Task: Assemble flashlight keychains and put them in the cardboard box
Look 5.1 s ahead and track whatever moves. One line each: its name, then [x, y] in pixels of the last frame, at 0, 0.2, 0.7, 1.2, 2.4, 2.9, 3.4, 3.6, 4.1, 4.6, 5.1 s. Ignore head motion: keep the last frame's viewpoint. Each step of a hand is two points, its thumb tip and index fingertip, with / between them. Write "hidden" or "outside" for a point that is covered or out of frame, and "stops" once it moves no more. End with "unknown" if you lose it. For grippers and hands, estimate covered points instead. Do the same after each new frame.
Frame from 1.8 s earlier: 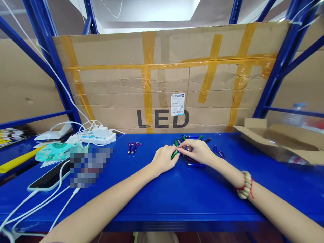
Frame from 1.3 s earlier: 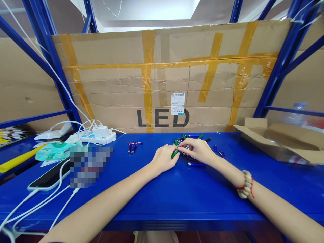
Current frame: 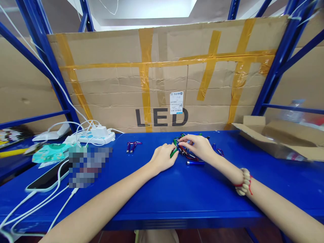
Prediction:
green mini flashlight body: [173, 153] [173, 153] [174, 146] [175, 146] [174, 146] [173, 145] [173, 145] [172, 144] [175, 146] [175, 153] [175, 153]
left hand: [178, 151]/[176, 152] [177, 151]/[176, 151] [175, 148]/[175, 148] [174, 148]/[175, 148] [175, 148]/[175, 147] [176, 146]/[175, 149] [176, 146]/[177, 147] [175, 145]/[176, 146] [177, 147]/[179, 148] [179, 153]/[182, 152] [178, 154]/[180, 155]
right hand: [180, 143]/[179, 143] [179, 143]/[180, 144] [180, 142]/[177, 139] [180, 141]/[180, 141] [182, 137]/[180, 138] [179, 140]/[178, 139] [182, 135]/[181, 140] [182, 135]/[180, 137] [178, 144]/[178, 145] [180, 151]/[181, 151] [178, 152]/[181, 152]

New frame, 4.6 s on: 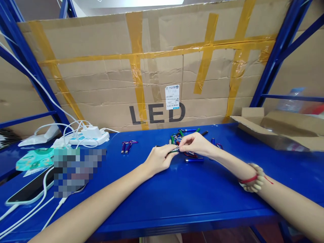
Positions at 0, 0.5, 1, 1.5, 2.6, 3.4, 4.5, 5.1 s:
green mini flashlight body: [172, 151] [173, 152] [171, 150] [173, 146] [171, 144] [170, 147] stops
left hand: [177, 152]/[180, 150] [175, 153]/[178, 153] [173, 150]/[177, 150] [175, 148]/[179, 143] [173, 144]/[176, 143] [174, 148]/[176, 148] stops
right hand: [178, 149]/[179, 149] [176, 150]/[179, 151] [173, 149]/[180, 153] [175, 144]/[180, 149] [177, 144]/[176, 142] [176, 145]/[179, 146] stops

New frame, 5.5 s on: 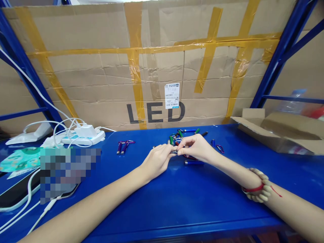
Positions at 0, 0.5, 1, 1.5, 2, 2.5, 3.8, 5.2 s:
green mini flashlight body: [172, 152] [171, 151] [172, 150] [172, 149] [174, 151] [174, 154] [169, 145] [171, 146]
left hand: [173, 153]/[176, 153] [174, 152]/[176, 151] [174, 151]/[178, 152] [175, 150]/[178, 151] [176, 153]/[180, 153] [176, 157]/[178, 156] [171, 145]/[170, 148] [174, 147]/[173, 149]
right hand: [175, 154]/[179, 152] [173, 153]/[178, 154] [173, 150]/[179, 156] [177, 149]/[175, 148] [179, 149]/[178, 151] [176, 154]/[179, 154] [190, 142]/[187, 143] [179, 145]/[174, 143]

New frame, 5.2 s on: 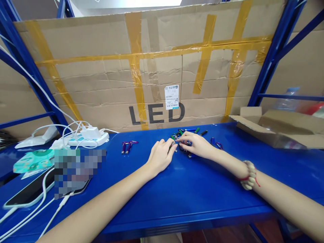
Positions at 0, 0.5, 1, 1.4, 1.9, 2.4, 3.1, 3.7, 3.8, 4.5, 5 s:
right hand: [180, 144]/[176, 142] [184, 135]/[176, 135] [188, 131]/[180, 130] [190, 128]/[183, 127] [187, 130]/[182, 128] [184, 132]/[182, 134] [177, 143]/[174, 141] [176, 142]/[173, 144] [175, 144]/[173, 145] [176, 141]/[174, 141] [175, 140]/[176, 142]

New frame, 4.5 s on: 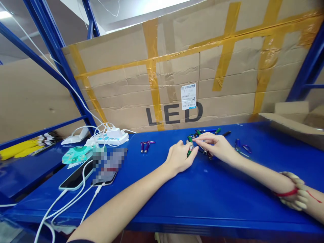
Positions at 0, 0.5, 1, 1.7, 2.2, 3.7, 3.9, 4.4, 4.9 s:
green mini flashlight body: [190, 151] [191, 147] [191, 147] [192, 145] [196, 150] [193, 145] [193, 145] [198, 149] [196, 150]
small silver flashlight end cap: hidden hidden [194, 143] [199, 141] [200, 150] [196, 141] [196, 143] [201, 150] [199, 150]
left hand: [197, 148]/[192, 151] [195, 148]/[194, 150] [195, 148]/[193, 151] [195, 147]/[196, 147] [199, 153]/[200, 151] [194, 148]/[198, 145] [193, 146]/[196, 143] [196, 150]/[199, 148] [196, 153]/[199, 150]
right hand: [195, 142]/[193, 142] [195, 141]/[195, 143] [193, 143]/[195, 145] [198, 141]/[200, 142] [199, 150]/[201, 152] [195, 144]/[202, 149] [197, 144]/[198, 140] [200, 148]/[203, 149] [198, 149]/[202, 150]

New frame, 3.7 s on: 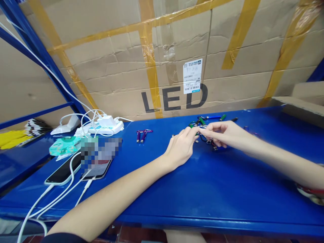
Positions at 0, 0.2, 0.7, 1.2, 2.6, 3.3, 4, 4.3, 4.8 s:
green mini flashlight body: [196, 133] [196, 133] [201, 138] [200, 139] [194, 136] [190, 134] stops
small silver flashlight end cap: [200, 129] [200, 132] [205, 139] [203, 139] [211, 157] stops
left hand: [198, 136]/[202, 133] [196, 135]/[200, 131] [200, 140]/[203, 137] [200, 142]/[203, 139] [197, 138]/[195, 137] [195, 134]/[193, 138] [198, 131]/[197, 134] stops
right hand: [200, 133]/[207, 138] [203, 133]/[203, 128] [205, 137]/[207, 138] [203, 138]/[206, 138] [214, 123]/[211, 121] [207, 134]/[204, 133] [219, 122]/[215, 120] [318, 82]/[298, 81] [322, 110]/[321, 110]

